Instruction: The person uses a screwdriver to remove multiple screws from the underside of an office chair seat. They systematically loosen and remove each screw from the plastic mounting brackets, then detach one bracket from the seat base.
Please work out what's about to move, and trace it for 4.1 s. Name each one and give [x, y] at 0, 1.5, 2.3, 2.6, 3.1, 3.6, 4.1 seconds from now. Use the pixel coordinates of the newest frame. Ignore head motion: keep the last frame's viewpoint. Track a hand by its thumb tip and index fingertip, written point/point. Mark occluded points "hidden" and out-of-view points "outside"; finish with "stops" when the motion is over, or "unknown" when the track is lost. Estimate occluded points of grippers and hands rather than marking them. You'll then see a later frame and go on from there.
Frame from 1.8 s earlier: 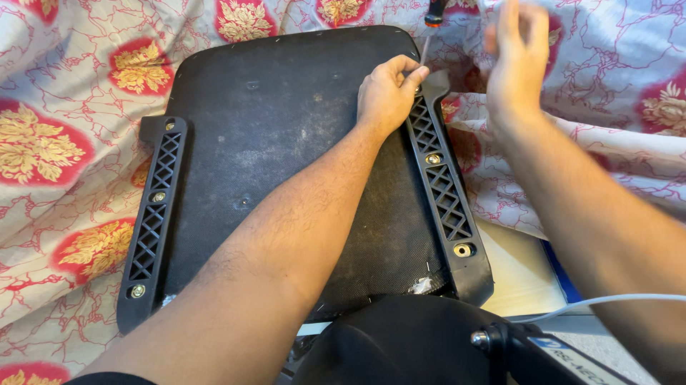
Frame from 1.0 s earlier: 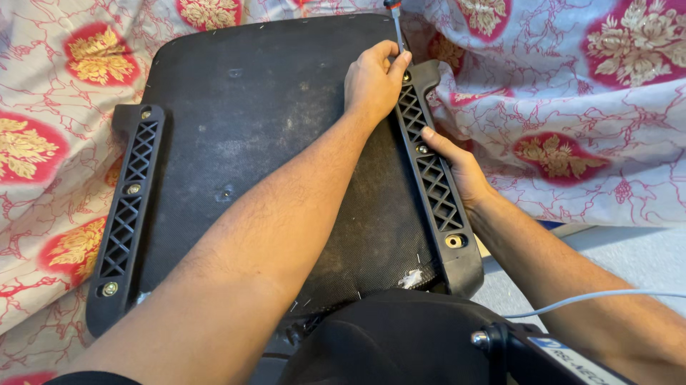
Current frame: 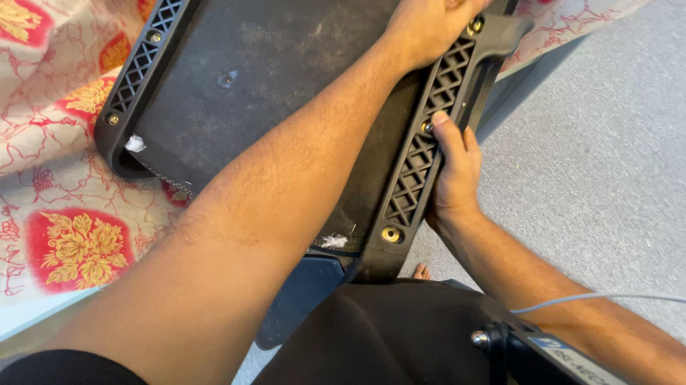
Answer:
red and black screwdriver: hidden [454, 78] [223, 59] [223, 61] [457, 192] [476, 322] [459, 242]
black chair seat with brackets: [295, 91] [297, 124] [296, 124] [287, 134] [272, 152] [272, 152] [283, 143]
right hand: [444, 118]/[432, 117] [402, 186]/[386, 198] [363, 206]/[359, 203] [349, 212]/[343, 217] [481, 199]/[429, 214] [488, 336]/[456, 302] [466, 246]/[448, 219]

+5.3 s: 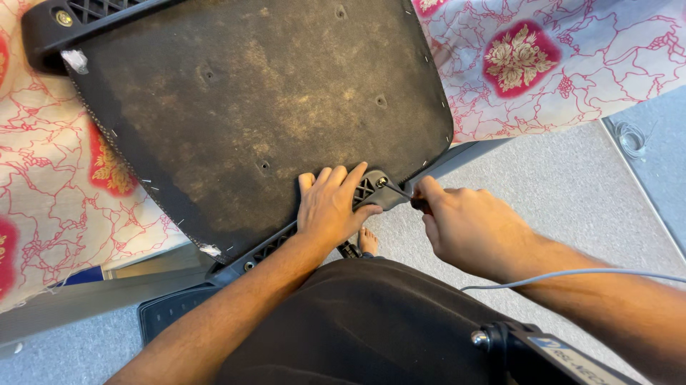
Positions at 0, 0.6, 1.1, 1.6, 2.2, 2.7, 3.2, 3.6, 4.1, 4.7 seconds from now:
red and black screwdriver: [418, 202] [421, 213] [426, 216] [427, 220] [435, 214] [434, 210] [438, 204] [430, 202] [428, 197] [420, 210]
left hand: [377, 209]/[363, 166] [387, 191]/[389, 188] [398, 190]/[392, 205] [406, 184]/[410, 201] [399, 182]/[409, 193] [394, 176]/[405, 186] [391, 174]/[403, 185] [390, 174]/[400, 183] stops
right hand: [426, 218]/[422, 196] [428, 208]/[415, 207] [428, 238]/[422, 205] [425, 215]/[416, 222] [435, 228]/[433, 207] [437, 229]/[433, 206] [440, 219]/[437, 190] [437, 222]/[432, 202] [439, 217]/[431, 197] [414, 235]/[420, 207]

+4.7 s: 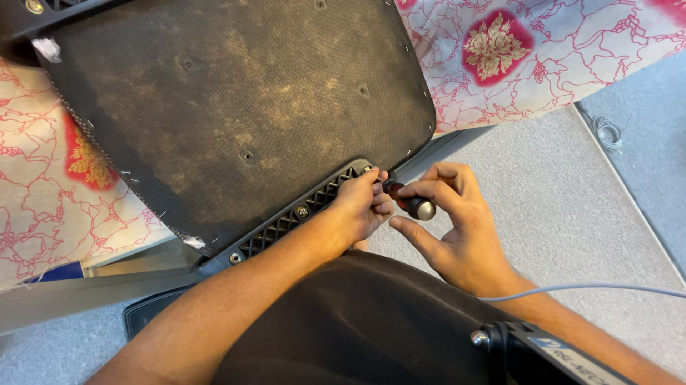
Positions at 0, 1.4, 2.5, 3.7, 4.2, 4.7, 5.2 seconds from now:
red and black screwdriver: [407, 199] [430, 180] [402, 189] [405, 191] [404, 191] [460, 177] [445, 171]
black chair seat with brackets: [242, 94] [241, 92] [268, 94] stops
left hand: [374, 167]/[383, 178] [390, 170]/[394, 191] [385, 177]/[381, 169] [378, 180]/[380, 175] [380, 177]/[375, 171] [376, 182]/[376, 171] [377, 182]/[378, 171]
right hand: [402, 224]/[407, 196] [458, 142]/[456, 124] [380, 210]/[396, 175] [379, 212]/[393, 177] [379, 211]/[392, 177] [499, 128]/[488, 151] [482, 121]/[468, 152]

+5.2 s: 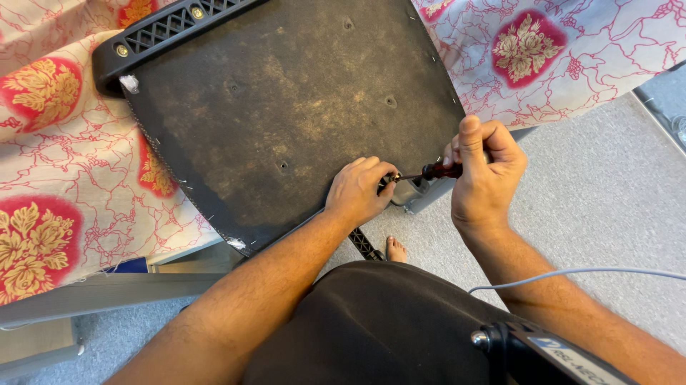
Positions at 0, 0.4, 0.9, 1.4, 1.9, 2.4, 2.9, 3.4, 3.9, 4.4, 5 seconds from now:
red and black screwdriver: [439, 171] [431, 173] [429, 178] [430, 170] [430, 163] [430, 167] [426, 164] [426, 162] stops
right hand: [470, 122]/[464, 152] [448, 137]/[445, 151] [415, 185]/[439, 161] [424, 178]/[451, 147] [433, 171]/[448, 132] [437, 172]/[437, 136] [426, 172]/[432, 136] [427, 167]/[443, 126] [429, 161]/[438, 123] [432, 161]/[438, 125] [435, 160]/[441, 124]

